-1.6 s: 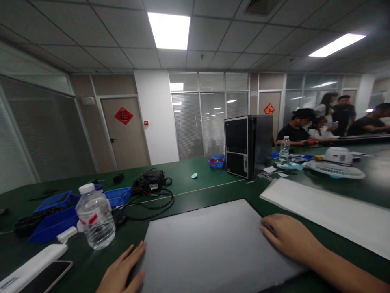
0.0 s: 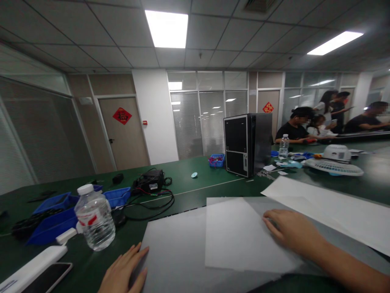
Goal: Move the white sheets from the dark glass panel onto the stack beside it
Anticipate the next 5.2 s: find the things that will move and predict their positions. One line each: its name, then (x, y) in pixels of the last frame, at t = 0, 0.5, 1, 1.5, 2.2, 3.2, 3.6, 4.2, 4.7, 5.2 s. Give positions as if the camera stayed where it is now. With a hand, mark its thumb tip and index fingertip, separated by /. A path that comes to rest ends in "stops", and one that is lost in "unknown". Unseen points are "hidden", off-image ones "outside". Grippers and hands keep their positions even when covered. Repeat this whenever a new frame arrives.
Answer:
translucent white film sheet: (271, 230) (226, 241) (212, 243) (211, 246) (211, 246) hidden hidden hidden hidden hidden
translucent white film sheet: (329, 208) (329, 208) (329, 208) (324, 206) (259, 235) (230, 249) (214, 249) (212, 245) stops
opaque white sheet: hidden hidden hidden hidden (311, 204) (311, 204) (311, 204) (326, 206) (329, 213) (265, 227)
right hand: (265, 220)/(264, 223) (258, 233)/(255, 235) (259, 247)/(245, 233) (287, 207)/(289, 205) (250, 251)/(242, 245) (253, 240)/(247, 234) (258, 263)/(241, 236) (281, 211)/(286, 203) (282, 209)/(279, 211) (254, 245)/(244, 238)

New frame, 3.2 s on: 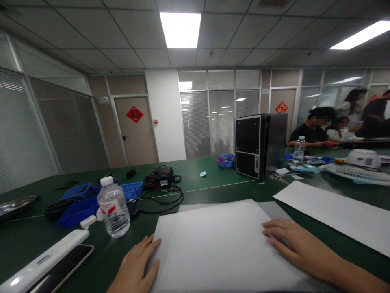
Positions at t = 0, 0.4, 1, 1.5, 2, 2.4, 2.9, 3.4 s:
translucent white film sheet: (244, 248) (227, 246) (224, 243) (224, 243) (224, 243) (224, 243) (224, 243) hidden
opaque white sheet: (338, 210) (338, 210) (352, 214) (356, 222) (285, 229) (276, 233) (232, 247) (228, 244)
right hand: (268, 242)/(261, 235) (274, 264)/(255, 237) (298, 215)/(303, 207) (300, 214)/(296, 216) (270, 246)/(259, 238) (293, 214)/(291, 210) (268, 240)/(262, 229) (271, 239)/(261, 223)

